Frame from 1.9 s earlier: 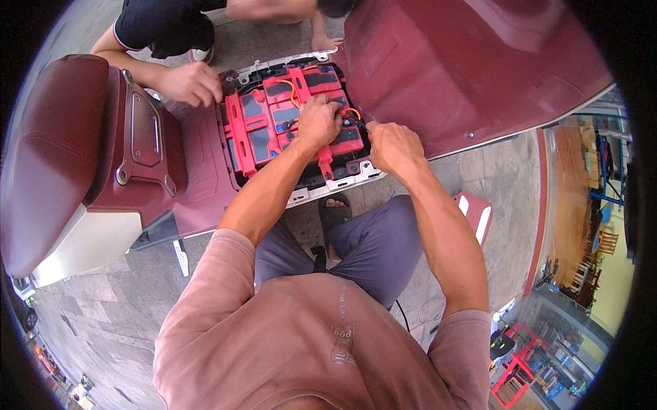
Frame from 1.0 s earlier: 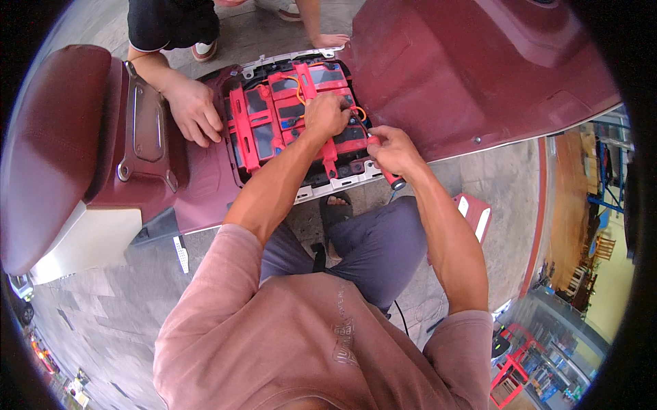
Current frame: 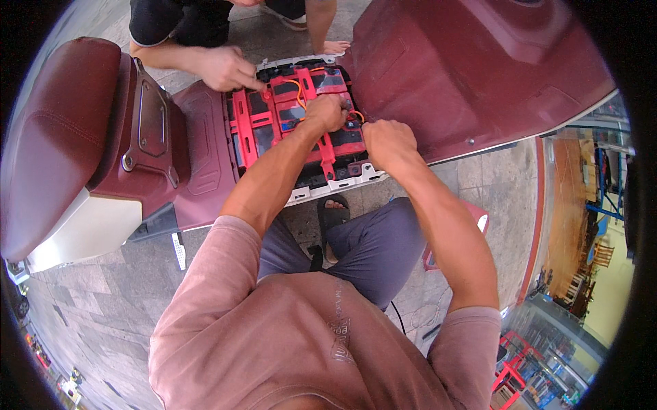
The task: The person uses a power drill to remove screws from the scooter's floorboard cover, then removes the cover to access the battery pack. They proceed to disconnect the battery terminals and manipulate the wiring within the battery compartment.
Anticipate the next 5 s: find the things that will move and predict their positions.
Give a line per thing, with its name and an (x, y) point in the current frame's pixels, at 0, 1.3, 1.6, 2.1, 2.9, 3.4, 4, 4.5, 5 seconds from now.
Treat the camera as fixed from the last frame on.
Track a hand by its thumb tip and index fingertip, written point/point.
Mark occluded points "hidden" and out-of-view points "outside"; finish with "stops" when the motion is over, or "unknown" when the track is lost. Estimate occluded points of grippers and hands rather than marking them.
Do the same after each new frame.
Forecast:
red-handled flathead screwdriver: hidden (383, 158) (399, 153) (401, 155) (384, 167) (392, 164) (387, 167) (393, 155) (391, 150)
left hand: (345, 114)/(343, 110) (345, 117)/(344, 111) (348, 116)/(346, 113) (350, 117)/(348, 111) (339, 110)/(336, 91) (341, 112)/(342, 105) (337, 110)/(338, 96) (341, 108)/(339, 104) (363, 113)/(361, 112)
right hand: (377, 145)/(373, 137) (369, 122)/(366, 107) (374, 125)/(363, 112) (373, 129)/(365, 118) (365, 134)/(357, 119) (373, 133)/(363, 115) (367, 136)/(360, 119) (377, 115)/(370, 96) (378, 115)/(373, 94)

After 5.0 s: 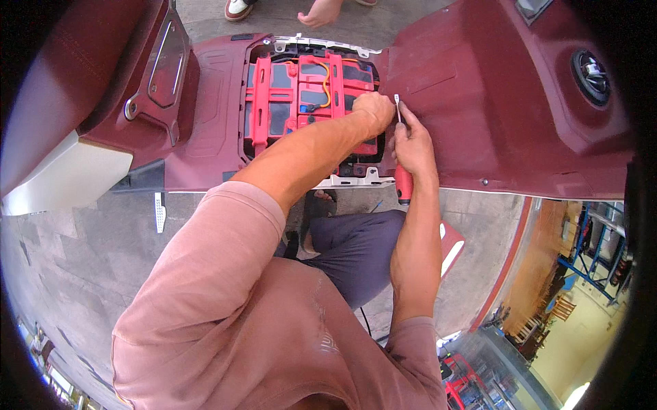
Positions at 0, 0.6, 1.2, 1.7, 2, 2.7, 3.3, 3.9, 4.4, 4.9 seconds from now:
red-handled flathead screwdriver: (401, 161) (401, 160) (400, 163) (399, 159) (400, 161) (405, 150) (393, 92) (389, 94) (367, 64) (392, 71)
left hand: (382, 116)/(379, 115) (367, 120)/(371, 114) (364, 118)/(369, 114) (367, 120)/(371, 115) (370, 119)/(369, 112) (373, 120)/(370, 110) (373, 121)/(369, 111) (377, 131)/(375, 125) (297, 64)/(299, 62) (307, 67)/(316, 61)
right hand: (399, 124)/(400, 102) (394, 125)/(395, 105) (391, 127)/(395, 106) (391, 125)/(396, 105) (391, 127)/(396, 108) (401, 123)/(408, 98) (372, 69)/(379, 69) (374, 71)/(375, 75) (362, 62)/(357, 52) (346, 66)/(335, 60)

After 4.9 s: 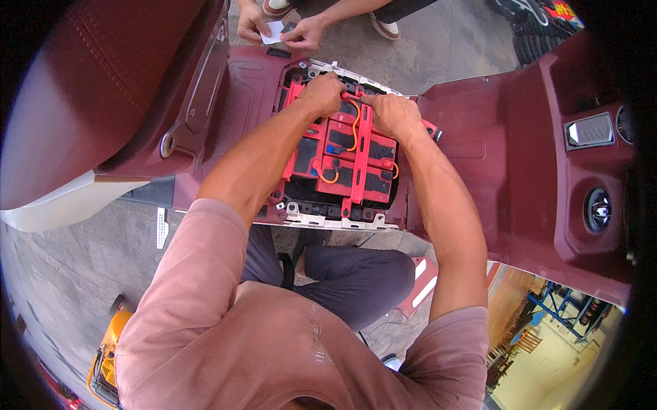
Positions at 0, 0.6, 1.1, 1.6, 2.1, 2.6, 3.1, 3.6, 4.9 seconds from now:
red-handled flathead screwdriver: (419, 124) (415, 91) (416, 132) (390, 119) (408, 122) (389, 114) (371, 137) (383, 131) (395, 140)
left hand: (334, 98)/(343, 92) (337, 96)/(339, 89) (315, 99)/(312, 77) (328, 94)/(326, 79) (331, 100)/(328, 85) (349, 103)/(334, 96) (347, 102)/(330, 98) (344, 99)/(341, 94) (346, 104)/(341, 93)
right hand: (376, 109)/(365, 99) (383, 98)/(363, 91) (369, 94)/(366, 87) (369, 105)/(358, 96) (371, 106)/(361, 100) (370, 110)/(358, 102) (362, 121)/(358, 107) (378, 124)/(376, 110) (369, 115)/(362, 106)

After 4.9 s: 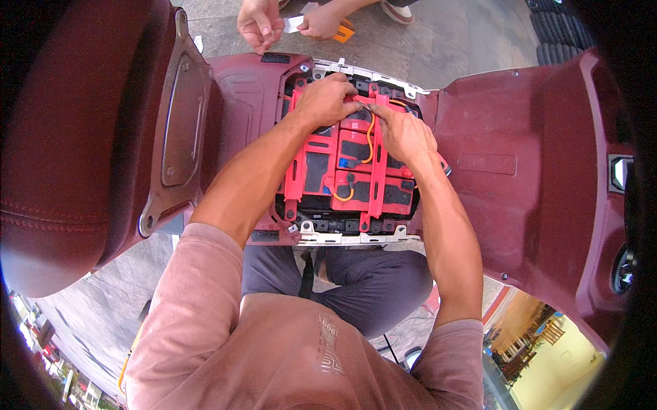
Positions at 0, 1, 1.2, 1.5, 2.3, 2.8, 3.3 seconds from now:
red-handled flathead screwdriver: (416, 146) (407, 135) (408, 139) (408, 139) (412, 153) (405, 153) (417, 184)
left hand: (358, 106)/(353, 93) (357, 97)/(348, 95) (355, 100)/(351, 94) (356, 97)/(355, 93) (348, 93)/(346, 88) (348, 95)/(349, 87) (352, 85)/(344, 77)
right hand: (385, 119)/(377, 107) (405, 132)/(402, 114) (404, 134)/(400, 116) (406, 139)/(403, 121) (379, 122)/(369, 106) (376, 120)/(371, 108) (395, 162)/(387, 147)

